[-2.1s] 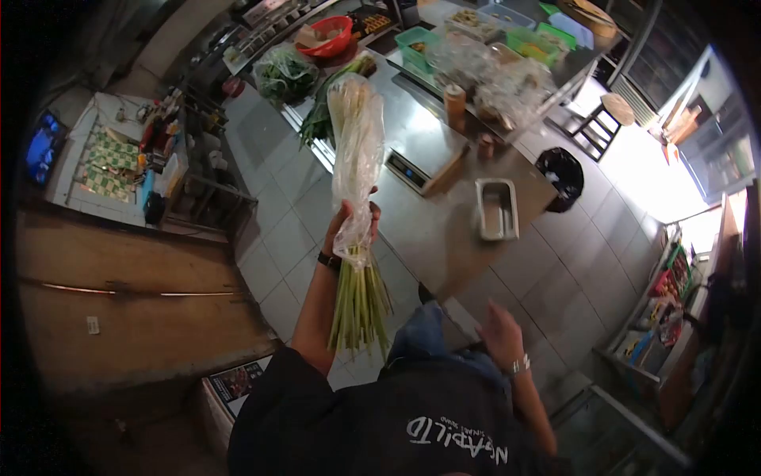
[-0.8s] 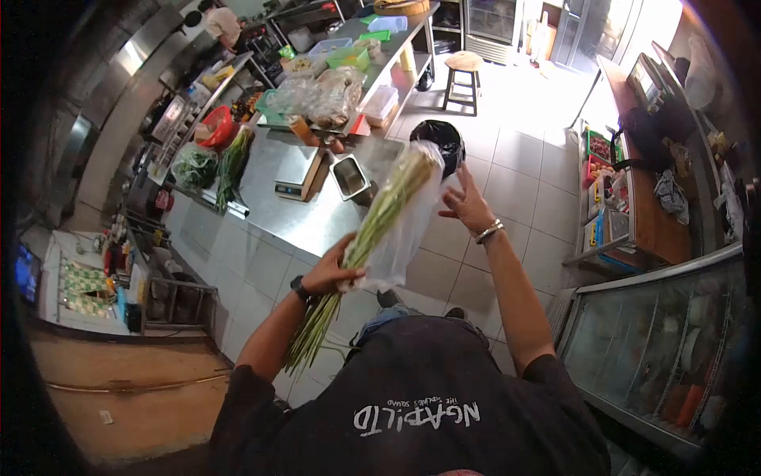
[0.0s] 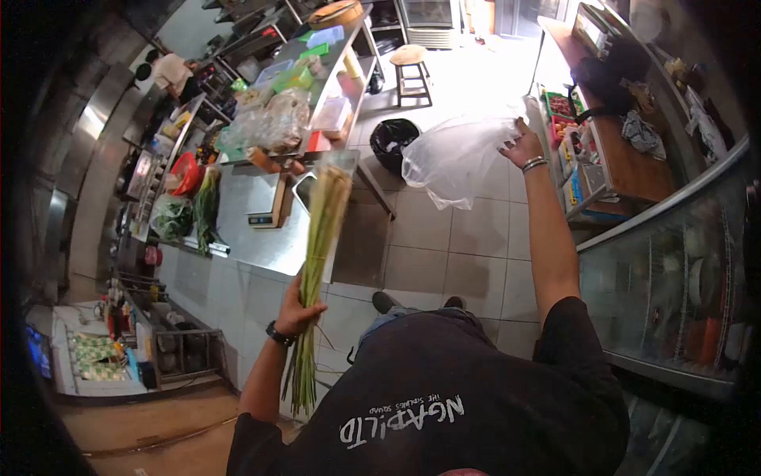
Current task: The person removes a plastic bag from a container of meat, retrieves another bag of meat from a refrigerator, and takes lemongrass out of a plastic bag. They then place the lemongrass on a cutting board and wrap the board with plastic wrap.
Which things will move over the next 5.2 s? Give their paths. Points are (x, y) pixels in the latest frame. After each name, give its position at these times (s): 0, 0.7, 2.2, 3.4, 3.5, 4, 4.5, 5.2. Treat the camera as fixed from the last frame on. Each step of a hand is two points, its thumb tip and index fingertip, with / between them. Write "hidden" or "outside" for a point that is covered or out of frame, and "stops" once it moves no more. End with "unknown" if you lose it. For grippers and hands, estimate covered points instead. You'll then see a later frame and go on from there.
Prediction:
bunch of lemongrass: (314, 280) (311, 196) (447, 77) (362, 47) (356, 39) (335, 38) (331, 36) (323, 20)
clear plastic bag: (458, 157) (494, 272) (518, 55) (457, 43) (453, 49) (439, 30) outside (392, 8)
left hand: (327, 303)/(306, 259) (333, 191)/(327, 187) (440, 82)/(437, 74) (386, 50)/(380, 53) (381, 40)/(375, 45) (362, 35)/(355, 41) (359, 29)/(354, 36) (346, 15)/(342, 21)
right hand: (515, 119)/(510, 117) (486, 234)/(477, 230) (472, 72)/(472, 72) (466, 36)/(467, 38) (466, 48)/(468, 50) (443, 26)/(439, 26) outside (395, 6)/(395, 9)

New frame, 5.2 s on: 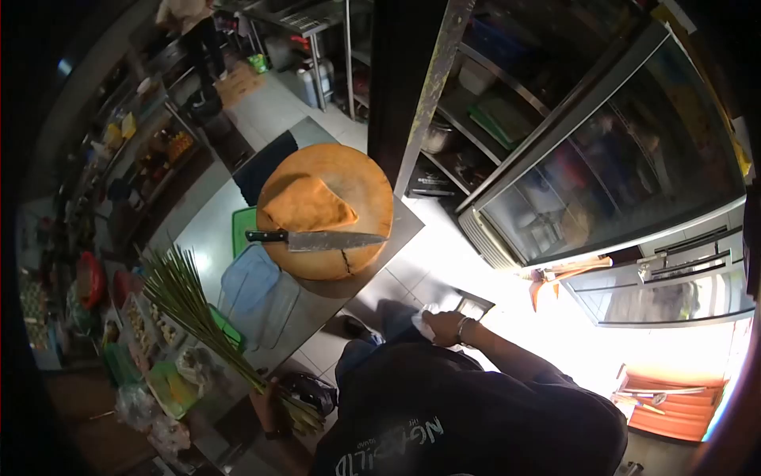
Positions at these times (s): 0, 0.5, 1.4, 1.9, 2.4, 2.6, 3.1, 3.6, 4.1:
bunch of lemongrass: (226, 347) (239, 309) (273, 324) (302, 338) (288, 356) (263, 363) (273, 432) (257, 405) (246, 276)
clear plastic bag: (426, 321) (467, 199) (502, 33) hidden hidden hidden hidden hidden hidden
orange cloth: (307, 203) (307, 203) (307, 203) (307, 203) (307, 203) (307, 203) (200, 226) (196, 252) (196, 252)
black-handled kitchen knife: (316, 240) (316, 240) (316, 240) (316, 240) (316, 240) (316, 240) (316, 240) (307, 238) (334, 107)
left hand: (276, 376)/(266, 366) (300, 341)/(286, 332) (346, 325)/(329, 327) (355, 330)/(339, 335) (341, 349)/(329, 352) (323, 360)/(310, 363) (322, 419)/(314, 424) (313, 399)/(303, 403) (304, 308)/(278, 311)
right hand: (431, 334)/(430, 327) (443, 280)/(440, 278) (509, 37)/(507, 30) (498, 28)/(497, 24) (436, 129)/(432, 118) (312, 188)/(296, 169) (193, 218)/(193, 201) (258, 240)/(253, 226) (327, 101)/(323, 90)

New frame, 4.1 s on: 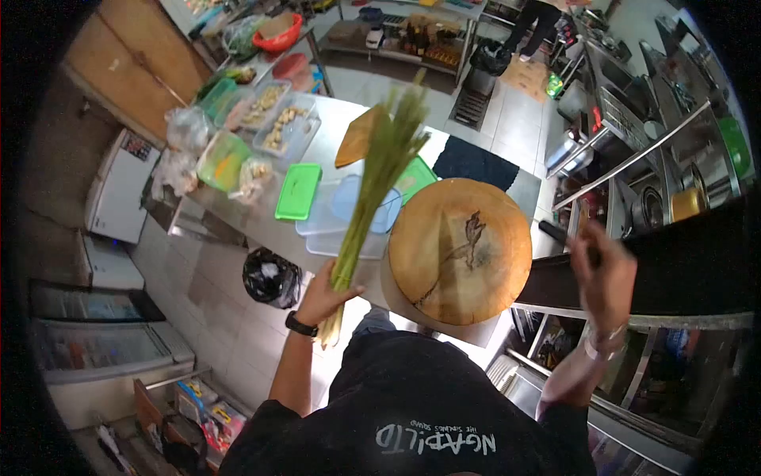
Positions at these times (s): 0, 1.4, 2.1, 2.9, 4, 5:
bunch of lemongrass: (365, 214) (409, 262) stops
black-handled kitchen knife: (568, 242) (417, 266) (463, 249) (460, 239) (446, 250) (444, 247)
left hand: (362, 288)/(347, 259) (375, 276)/(383, 259) (414, 267)/(408, 244) (425, 255)/(424, 247) (343, 210)/(352, 201) (423, 251)/(411, 230)
right hand: (574, 239)/(581, 226) (449, 308)/(454, 289) (475, 293)/(482, 280) (466, 287)/(474, 282) (457, 289)/(466, 284) (456, 289)/(465, 284)

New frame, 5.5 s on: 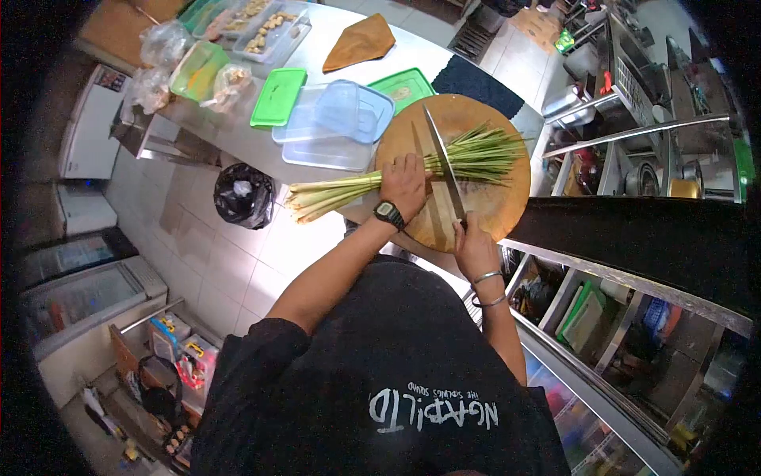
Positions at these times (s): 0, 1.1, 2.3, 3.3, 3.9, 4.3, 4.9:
black-handled kitchen knife: (447, 170) (451, 170) (457, 157) (448, 165) (446, 160) (448, 168) (437, 143)
right hand: (457, 222)/(468, 219) (461, 220)/(471, 219) (470, 211)/(480, 210) (464, 216)/(474, 211) (458, 207)/(467, 202) (460, 219)/(465, 207) (448, 197)/(457, 188)

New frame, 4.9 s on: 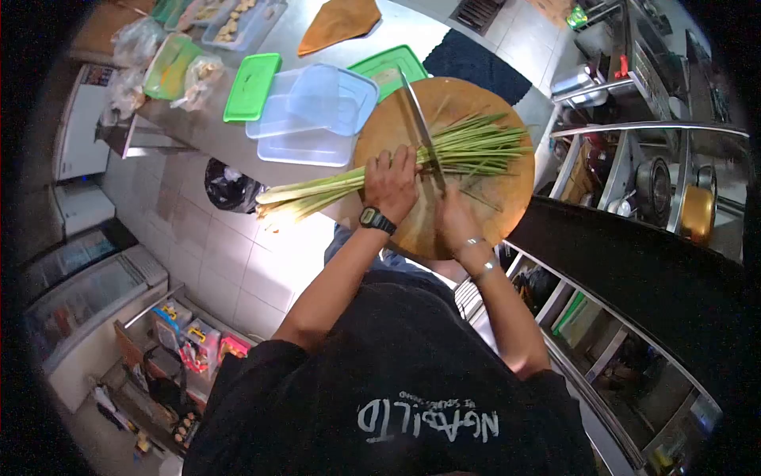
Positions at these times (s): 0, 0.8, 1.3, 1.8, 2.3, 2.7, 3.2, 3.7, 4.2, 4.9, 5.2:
bunch of lemongrass: (392, 171) (388, 174) (376, 170) (362, 176) (358, 177) (355, 180) (344, 185) (322, 209) (323, 220) stops
black-handled kitchen knife: (426, 137) (434, 160) (418, 131) (437, 174) (420, 135) (417, 127) (407, 138) (389, 155) (377, 139) (369, 134) (383, 105)
left hand: (418, 165)/(413, 146) (415, 169)/(413, 148) (412, 165)/(409, 146) (412, 165)/(409, 145) (411, 160)/(408, 144) (412, 165)/(409, 144) (395, 168)/(389, 148) (372, 184)/(357, 160) (383, 198)/(364, 173) (379, 197)/(367, 171) (374, 199)/(367, 174)
right hand: (437, 200)/(448, 189) (448, 212)/(458, 206) (439, 198)/(449, 191) (449, 224)/(461, 220) (437, 192)/(448, 192) (435, 183)/(447, 180) (426, 194)/(441, 191) (413, 211)/(427, 209) (403, 198)/(417, 190) (393, 184)/(410, 187) (401, 178)/(417, 181)

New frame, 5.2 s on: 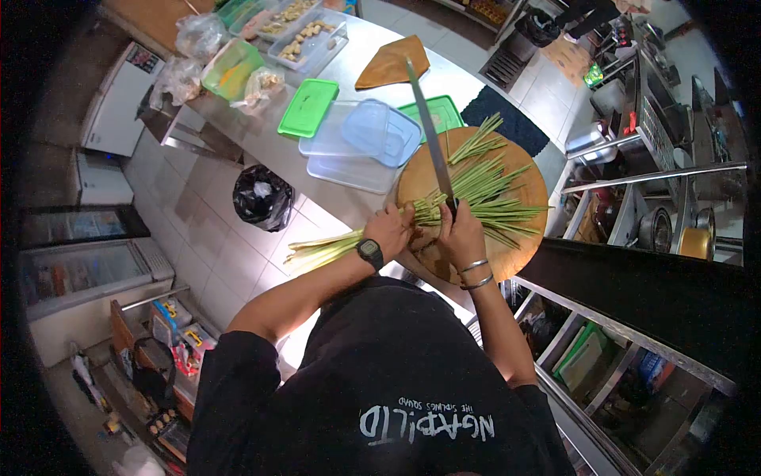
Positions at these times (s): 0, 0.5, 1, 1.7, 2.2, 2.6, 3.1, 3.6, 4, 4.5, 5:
bunch of lemongrass: (366, 236) (368, 238) (365, 239) (366, 240) (363, 237) (333, 186) (361, 130) stops
black-handled kitchen knife: (433, 143) (440, 170) (441, 172) (428, 180) (427, 182) (442, 181) (536, 259) (539, 270) (548, 265) (546, 253) (550, 264)
cut green lemongrass tops: (484, 194) (484, 194) (484, 194) (484, 194) (484, 194) (484, 194) (484, 194) (506, 197) (503, 214) (504, 228) (516, 227)
left hand: (410, 225)/(407, 201) (418, 225)/(406, 200) (417, 224)/(408, 200) (415, 221)/(402, 195) (415, 224)/(402, 199) (356, 130)/(334, 122) (402, 81)/(382, 71) (504, 186)/(483, 142) (478, 261)/(507, 201) (489, 215)/(504, 188) (493, 203)/(498, 188)
right hand: (441, 205)/(452, 210) (444, 222)/(455, 224) (440, 231)/(451, 236) (437, 230)/(448, 233) (430, 224)/(443, 223) (440, 238)/(451, 234) (495, 299)/(508, 299) (493, 313)/(507, 314) (512, 310)/(526, 308) (519, 304)/(531, 298) (523, 307)/(532, 302)

